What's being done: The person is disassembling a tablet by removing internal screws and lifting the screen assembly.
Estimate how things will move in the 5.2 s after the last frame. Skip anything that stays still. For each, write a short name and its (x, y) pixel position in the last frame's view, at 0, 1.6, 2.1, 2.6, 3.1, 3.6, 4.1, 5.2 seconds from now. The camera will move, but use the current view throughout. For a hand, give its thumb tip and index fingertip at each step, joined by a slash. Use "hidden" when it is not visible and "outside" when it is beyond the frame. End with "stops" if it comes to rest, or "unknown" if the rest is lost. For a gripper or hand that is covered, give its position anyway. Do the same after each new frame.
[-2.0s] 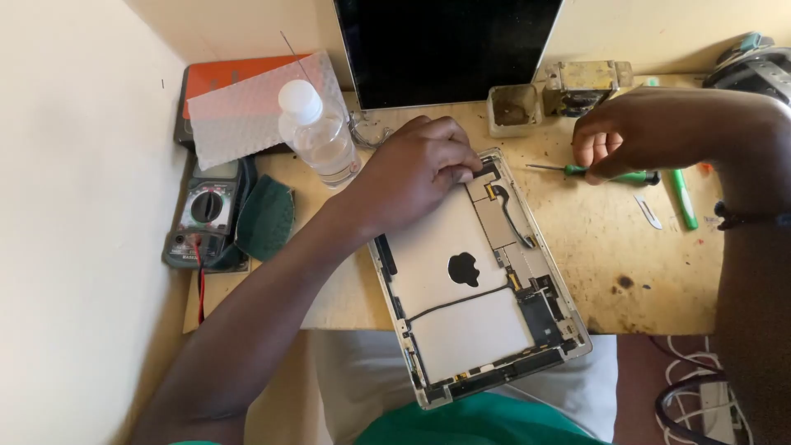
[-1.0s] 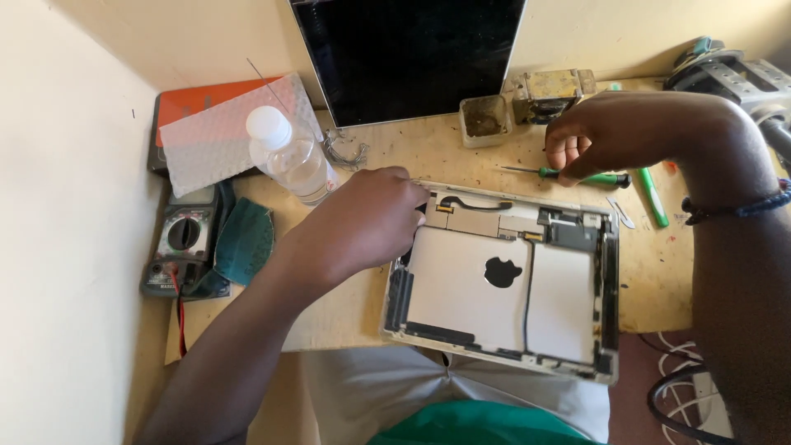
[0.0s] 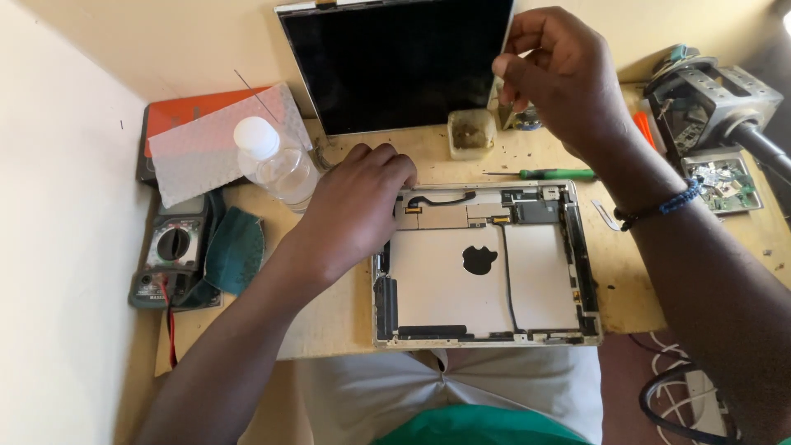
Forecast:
tablet LCD screen panel: (398, 64) hidden (539, 123) (527, 87) (506, 75) (485, 75) (437, 63) (435, 68)
left hand: (372, 204)/(404, 189) (394, 124)/(354, 81) (387, 157)/(389, 140) (379, 134)/(384, 139) (373, 123)/(388, 113) (419, 137)/(401, 104) (367, 122)/(342, 85) (373, 126)/(352, 96)

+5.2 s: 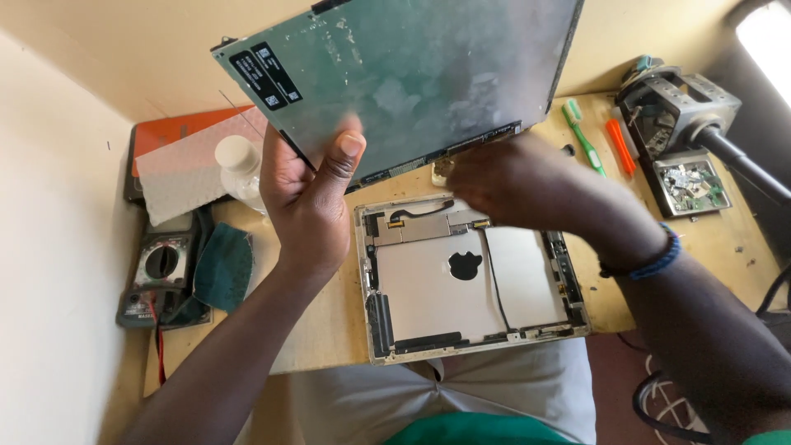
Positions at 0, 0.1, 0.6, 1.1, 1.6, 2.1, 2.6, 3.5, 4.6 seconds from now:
tablet LCD screen panel: (414, 80) (397, 72) (378, 67) (371, 55) (366, 59) (398, 66) (419, 82) (439, 108) (429, 117)
small square plastic container: (444, 171) (444, 171) (448, 149) (452, 129) (452, 129) hidden hidden hidden hidden
left hand: (355, 137)/(334, 109) (345, 134)/(326, 111) (338, 145)/(309, 128) (328, 137)/(292, 108) (332, 138)/(289, 103) (346, 142)/(323, 123) (364, 123)/(350, 112) (388, 130)/(378, 127) (390, 129)/(378, 123)
right hand: (458, 180)/(468, 194) (473, 171)/(483, 171) (458, 173)/(477, 148) (489, 143)/(506, 101) (477, 132)/(500, 126) (465, 171)/(458, 173) (447, 197)/(458, 203) (459, 197)/(466, 211) (443, 174)/(449, 181)

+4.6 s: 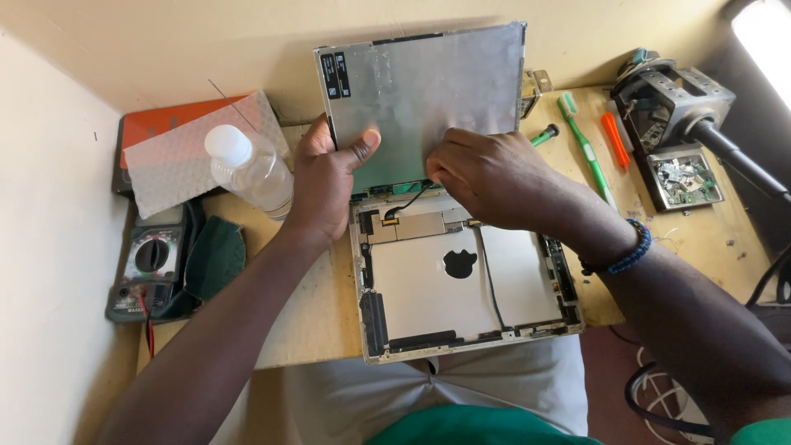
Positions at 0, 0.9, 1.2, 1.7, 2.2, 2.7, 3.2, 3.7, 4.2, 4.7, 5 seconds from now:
tablet LCD screen panel: (423, 111) (438, 125) (433, 129) (435, 128) (434, 130) (439, 132) (439, 132) (439, 132) (436, 133) (436, 128) (435, 126)
left hand: (383, 123)/(371, 118) (391, 134)/(381, 125) (392, 142)/(380, 126) (403, 150)/(378, 125) (414, 190)/(339, 115) (410, 165)/(356, 119) (435, 205)/(435, 199) (432, 203)/(436, 198) (425, 204)/(433, 196) stops
right hand: (437, 169)/(443, 177) (432, 187)/(430, 194) (439, 184)/(432, 198) (446, 182)/(447, 198) (452, 181)/(453, 197) (455, 181)/(453, 198) (452, 181)/(457, 196) (512, 152)/(540, 165) (517, 150)/(511, 132) (523, 157)/(489, 127) (523, 161)/(494, 125)

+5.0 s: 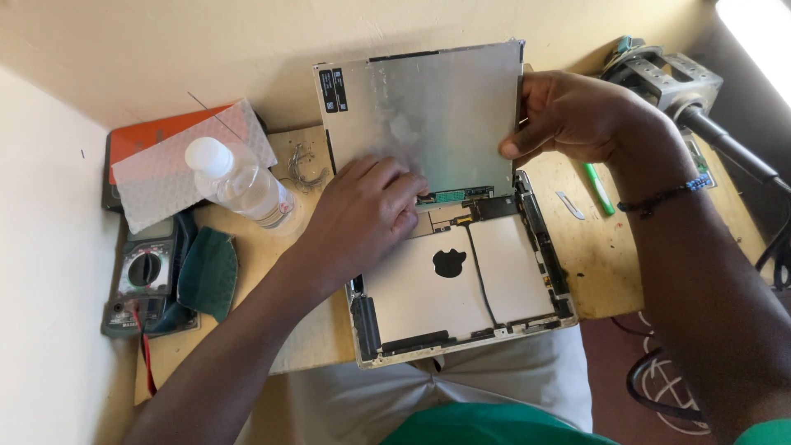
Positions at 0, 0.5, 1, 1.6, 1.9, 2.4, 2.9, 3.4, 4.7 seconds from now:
left hand: (410, 203)/(422, 193) (414, 199)/(428, 188) (412, 199)/(429, 187) (413, 198)/(429, 188) (413, 198)/(430, 186) (409, 199)/(428, 188) (411, 195)/(429, 195) (412, 200)/(433, 196) (432, 197)/(425, 198)

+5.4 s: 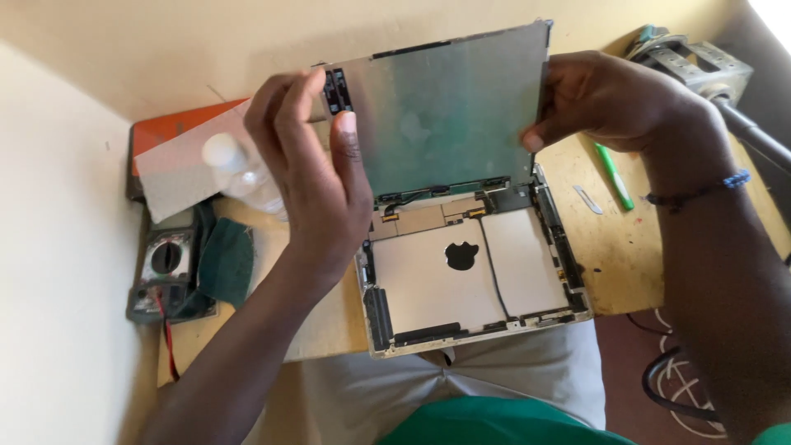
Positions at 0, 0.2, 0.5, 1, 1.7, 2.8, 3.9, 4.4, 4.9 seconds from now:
open silver tablet chassis: (468, 262) (468, 262) (468, 262) (468, 262) (468, 262) (468, 262) (461, 248) (465, 245) (454, 241)
tablet LCD screen panel: (442, 119) (441, 118) (446, 121) (468, 147) (474, 239) (460, 250) (449, 247) (455, 243) (450, 239)
left hand: (339, 118)/(318, 77) (335, 124)/(293, 71) (316, 124)/(315, 77) (336, 137)/(343, 135) (377, 305)/(375, 290) (410, 304)/(432, 187) (484, 311)/(507, 223) (477, 254)/(495, 219) (478, 269)/(489, 201)
right hand: (533, 149)/(497, 116) (534, 146)/(501, 118) (544, 143)/(518, 125) (579, 173)/(541, 141) (579, 227)/(506, 193) (569, 173)/(559, 174) (535, 174)/(516, 148) (540, 165)/(530, 153) (542, 127)/(523, 116)

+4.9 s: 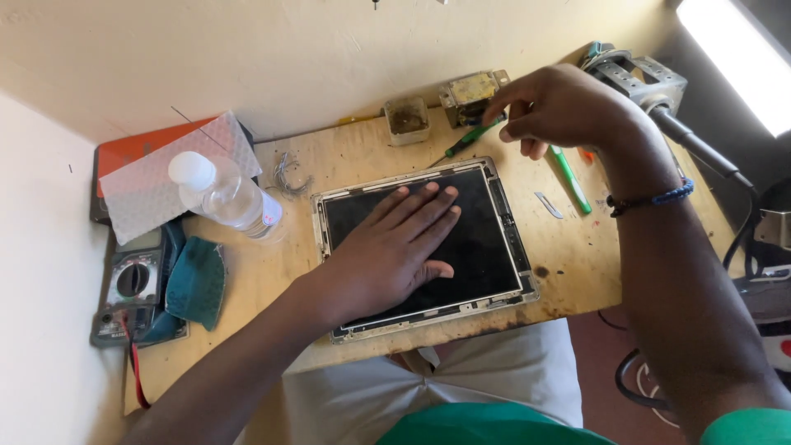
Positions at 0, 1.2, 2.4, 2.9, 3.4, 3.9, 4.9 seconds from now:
open silver tablet chassis: (424, 250) (414, 269) (414, 269) (414, 269) (414, 269) (414, 269) (414, 277)
tablet LCD screen panel: (421, 248) (412, 268) (412, 268) (412, 268) (412, 268) (412, 268) (412, 276)
green and black screwdriver: (467, 140) (353, 123) (394, 111) (460, 115) (462, 126) (456, 127) (474, 77)
left hand: (450, 276)/(457, 210) (441, 294)/(446, 227) (437, 282)/(442, 226) (403, 201)/(396, 185) (410, 223)/(406, 190) (415, 219)/(409, 189) (412, 269)/(389, 198)
right hand: (503, 138)/(486, 128) (363, 129)/(358, 125) (407, 114)/(408, 101) (470, 108)/(471, 96) (467, 116)/(465, 111) (462, 118)/(460, 110) (486, 55)/(486, 22)

